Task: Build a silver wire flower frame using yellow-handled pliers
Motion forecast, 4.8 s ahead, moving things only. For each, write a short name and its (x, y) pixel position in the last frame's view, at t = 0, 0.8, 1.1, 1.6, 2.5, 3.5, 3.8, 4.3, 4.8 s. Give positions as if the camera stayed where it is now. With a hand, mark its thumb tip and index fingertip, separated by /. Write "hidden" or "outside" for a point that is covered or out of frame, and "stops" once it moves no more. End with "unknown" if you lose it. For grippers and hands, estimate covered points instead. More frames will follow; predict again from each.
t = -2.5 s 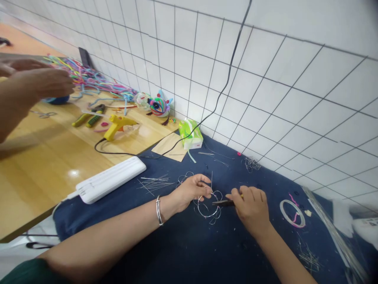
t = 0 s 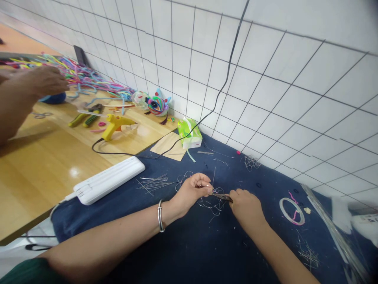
yellow-handled pliers: (228, 198) (228, 203) (227, 206) (229, 213) (243, 201) (248, 199) stops
silver wire flower frame: (211, 203) (213, 202) (213, 203) (214, 205) (212, 207) (213, 218) stops
left hand: (212, 190)/(210, 182) (213, 189)/(211, 183) (213, 190)/(211, 184) (215, 195)/(215, 189) (215, 194)/(214, 190) (217, 202)/(216, 199) (217, 205)/(216, 199) (217, 207)/(214, 199) (216, 208)/(215, 201)
right hand: (231, 197)/(234, 201) (222, 206)/(229, 216) (221, 212)/(227, 225) (221, 219)/(227, 233) (241, 202)/(246, 202) (220, 187)/(219, 196) (217, 187)/(216, 196) (217, 189)/(217, 200) (221, 189)/(220, 200)

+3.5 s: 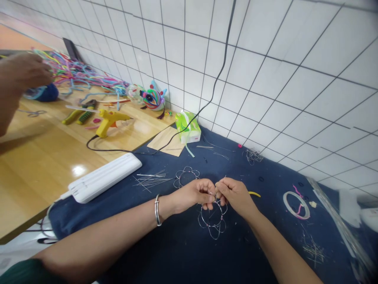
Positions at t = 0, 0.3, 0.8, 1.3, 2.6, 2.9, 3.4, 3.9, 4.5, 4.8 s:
yellow-handled pliers: (250, 194) (250, 194) (250, 194) (250, 194) (250, 194) (250, 194) (243, 202) (243, 212) (230, 210) (231, 210)
silver wire flower frame: (211, 215) (211, 217) (211, 217) (210, 216) (209, 216) (210, 215) (211, 205) (213, 205) (215, 200) (215, 200)
left hand: (216, 199)/(215, 196) (216, 202)/(215, 196) (215, 205)/(213, 196) (214, 205)/(213, 198) (215, 207)/(211, 199) (215, 204)/(210, 197) (214, 194)/(210, 189) (214, 194)/(214, 191) stops
right hand: (218, 183)/(218, 193) (216, 183)/(215, 192) (216, 184)/(216, 196) (220, 185)/(219, 196) (215, 188)/(214, 194) (217, 187)/(215, 192) (243, 209)/(242, 195) (240, 217)/(240, 209) (229, 214)/(230, 210) (228, 213)/(230, 209)

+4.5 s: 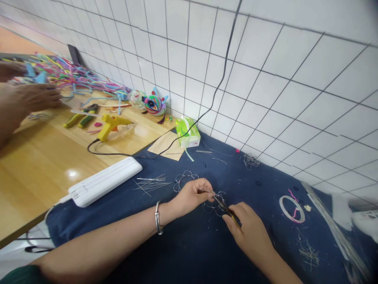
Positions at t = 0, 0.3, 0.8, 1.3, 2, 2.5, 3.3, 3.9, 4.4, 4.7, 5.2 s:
right hand: (228, 216)/(228, 213) (227, 216)/(228, 212) (228, 217)/(230, 212) (227, 216)/(230, 213) (228, 216)/(230, 213) (227, 215)/(231, 211) (225, 214)/(229, 212) (225, 212)/(228, 210) (225, 212)/(228, 212) (227, 213)/(228, 211) (230, 212)/(228, 204)

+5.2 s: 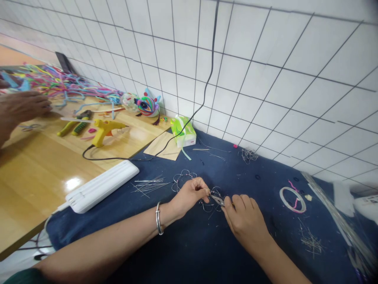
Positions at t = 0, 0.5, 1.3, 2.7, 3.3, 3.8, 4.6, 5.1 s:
yellow-handled pliers: (223, 204) (223, 203) (221, 200) (227, 199) (238, 193) (241, 192) (246, 191) (244, 193)
silver wire flower frame: (211, 200) (211, 200) (211, 199) (212, 197) (223, 194) (220, 195) (220, 209) (215, 197)
left hand: (210, 191)/(209, 192) (211, 190)/(208, 192) (209, 187)/(207, 188) (211, 186)/(209, 187) (220, 182)/(217, 185) (217, 185)/(215, 187) (222, 194)/(220, 195) (215, 184)/(214, 185)
right hand: (228, 208)/(226, 200) (228, 206)/(227, 199) (226, 204)/(226, 195) (229, 204)/(228, 193) (240, 201)/(239, 190) (240, 194)/(242, 187) (228, 202)/(222, 203) (243, 204)/(246, 187)

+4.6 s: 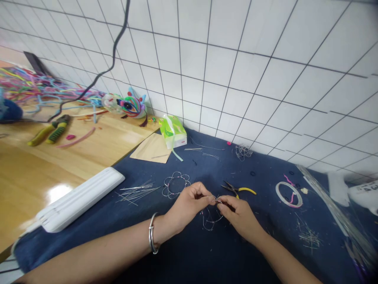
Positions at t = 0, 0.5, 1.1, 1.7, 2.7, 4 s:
yellow-handled pliers: (239, 192) (238, 193) (239, 195) (230, 203) (229, 203) (241, 193)
silver wire flower frame: (212, 213) (206, 201) (208, 203) (206, 205) (207, 206) (208, 209)
left hand: (214, 197)/(212, 199) (206, 186)/(205, 188) (208, 186)/(206, 188) (208, 188)/(207, 189) (211, 189)/(208, 192) (208, 185)/(208, 189)
right hand: (221, 204)/(215, 206) (238, 204)/(241, 186) (246, 196)/(244, 196) (228, 211)/(229, 198) (228, 208)/(229, 195) (239, 196)/(240, 186)

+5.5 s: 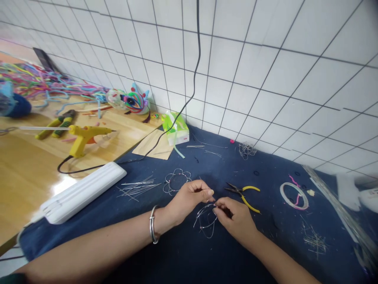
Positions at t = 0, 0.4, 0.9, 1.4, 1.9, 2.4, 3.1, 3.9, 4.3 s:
left hand: (214, 192)/(211, 196) (215, 194)/(213, 198) (215, 193)/(213, 198) (215, 195)/(213, 200) (216, 196)/(213, 202) (215, 197)/(212, 204) (216, 195)/(213, 201) stops
right hand: (218, 210)/(216, 210) (221, 209)/(219, 209) (221, 210)/(219, 212) (221, 210)/(219, 212) (221, 211)/(220, 215) (222, 213)/(220, 219) (220, 209)/(216, 217) (220, 210)/(221, 219) (219, 211)/(219, 218)

